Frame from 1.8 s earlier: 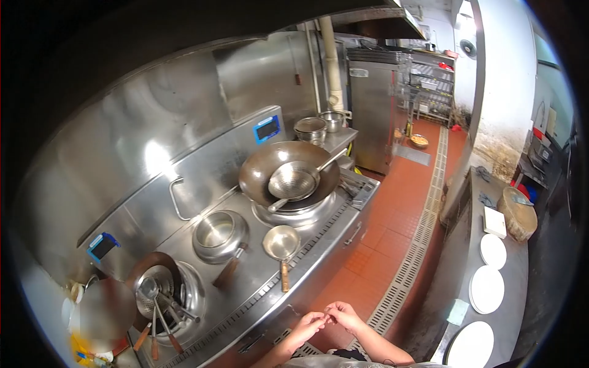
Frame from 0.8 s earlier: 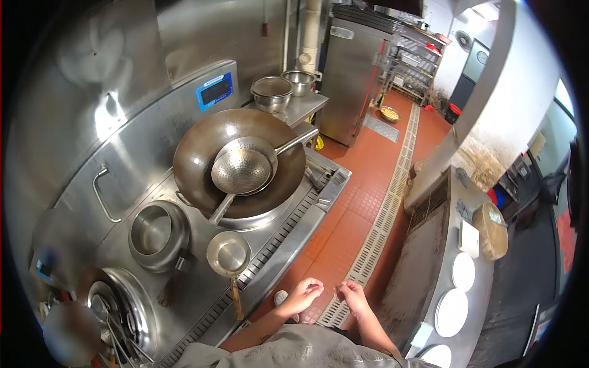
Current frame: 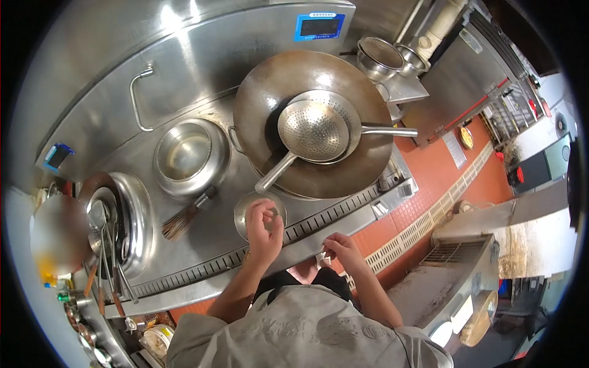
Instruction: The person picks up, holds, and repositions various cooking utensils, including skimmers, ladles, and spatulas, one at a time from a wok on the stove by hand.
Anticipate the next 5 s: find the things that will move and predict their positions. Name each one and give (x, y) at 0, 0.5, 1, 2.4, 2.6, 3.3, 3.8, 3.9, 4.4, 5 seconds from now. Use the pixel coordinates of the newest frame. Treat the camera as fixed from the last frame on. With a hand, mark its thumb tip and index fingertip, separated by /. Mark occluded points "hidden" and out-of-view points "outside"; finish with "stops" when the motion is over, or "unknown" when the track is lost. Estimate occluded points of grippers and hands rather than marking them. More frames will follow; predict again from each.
smaller perforated steel skimmer: (314, 131) (314, 131) (318, 130) (322, 130) (321, 130) (311, 107) (200, 145) (167, 173) (99, 299) (81, 298)
left hand: (278, 219)/(272, 205) (290, 207)/(263, 190) (291, 202)/(259, 190) (359, 224)/(358, 220) (356, 229)/(353, 225) (338, 251)/(333, 247) (278, 314)/(269, 304) (262, 332)/(248, 318) outside (141, 367)/(129, 357)
right hand: (327, 241)/(325, 244) (336, 224)/(332, 229) (345, 224)/(342, 229) (352, 198)/(354, 207) (351, 200)/(353, 205) (360, 215)/(358, 213) (288, 298)/(287, 297) (265, 322)/(265, 318) outside (137, 360)/(137, 359)

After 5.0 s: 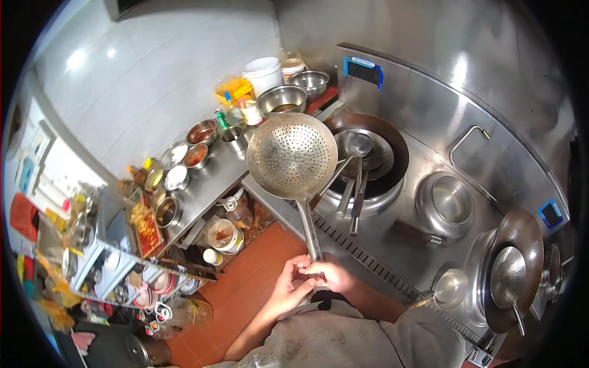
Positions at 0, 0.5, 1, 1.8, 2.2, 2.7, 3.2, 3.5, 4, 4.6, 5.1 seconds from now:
smaller perforated steel skimmer: (292, 156) (345, 147) (356, 143) (358, 141) (355, 134) stops
left hand: (314, 280)/(309, 257) (308, 230)/(309, 206) (281, 214)/(290, 196) (273, 212)/(283, 201) (280, 239)/(283, 239) (316, 315)/(320, 317) outside outside outside outside (482, 353)/(481, 351)
right hand: (307, 266)/(303, 265) (312, 210)/(311, 214) (304, 175)/(304, 185) (297, 165)/(291, 176) (293, 214)/(291, 217) (333, 315)/(330, 313) outside outside outside outside (505, 354)/(502, 352)

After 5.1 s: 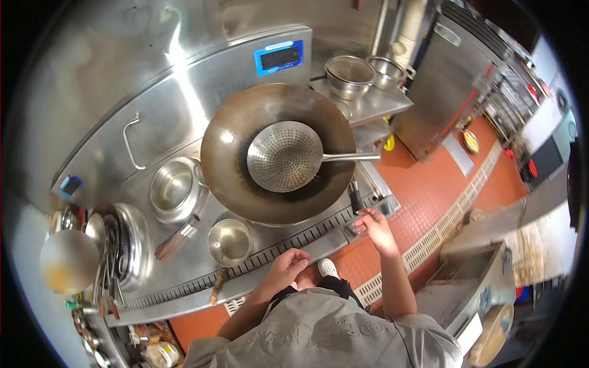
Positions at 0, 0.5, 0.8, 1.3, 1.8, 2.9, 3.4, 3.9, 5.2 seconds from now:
larger perforated steel skimmer: (285, 156) (286, 156) (285, 157) (282, 161) (279, 162) (249, 147) (145, 202) (106, 247) (97, 237)
left hand: (306, 263)/(308, 258) (332, 240)/(333, 237) (333, 242)/(333, 238) (342, 241)/(341, 239) (339, 249)/(337, 248) (278, 301)/(277, 294) (222, 348)/(222, 342) (189, 358)/(189, 352) (130, 326)/(134, 321)
right hand: (363, 213)/(359, 213) (378, 155)/(381, 148) (377, 159)/(380, 162) (349, 205)/(346, 213) (331, 223)/(332, 224) (291, 272)/(291, 268) (197, 327)/(200, 327) (150, 333)/(151, 330) (100, 276)/(102, 280)

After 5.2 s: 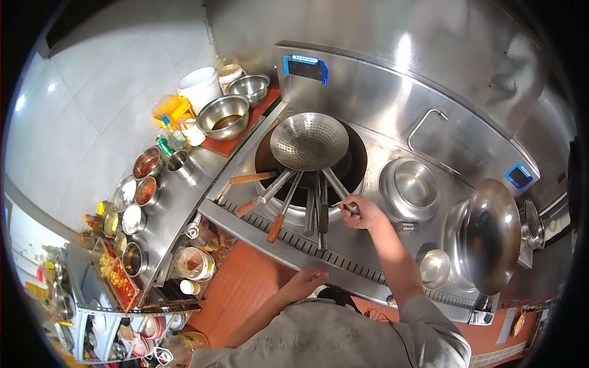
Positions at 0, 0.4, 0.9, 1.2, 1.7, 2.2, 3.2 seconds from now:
left hand: (327, 278)/(326, 274) (318, 282)/(321, 278) (312, 290)/(316, 289) (320, 301)/(324, 299) (362, 348)/(365, 346) outside outside
right hand: (344, 200)/(346, 208) (348, 202)/(348, 215) (354, 236)/(352, 240) (352, 275)/(350, 274) (380, 347)/(381, 340) outside outside

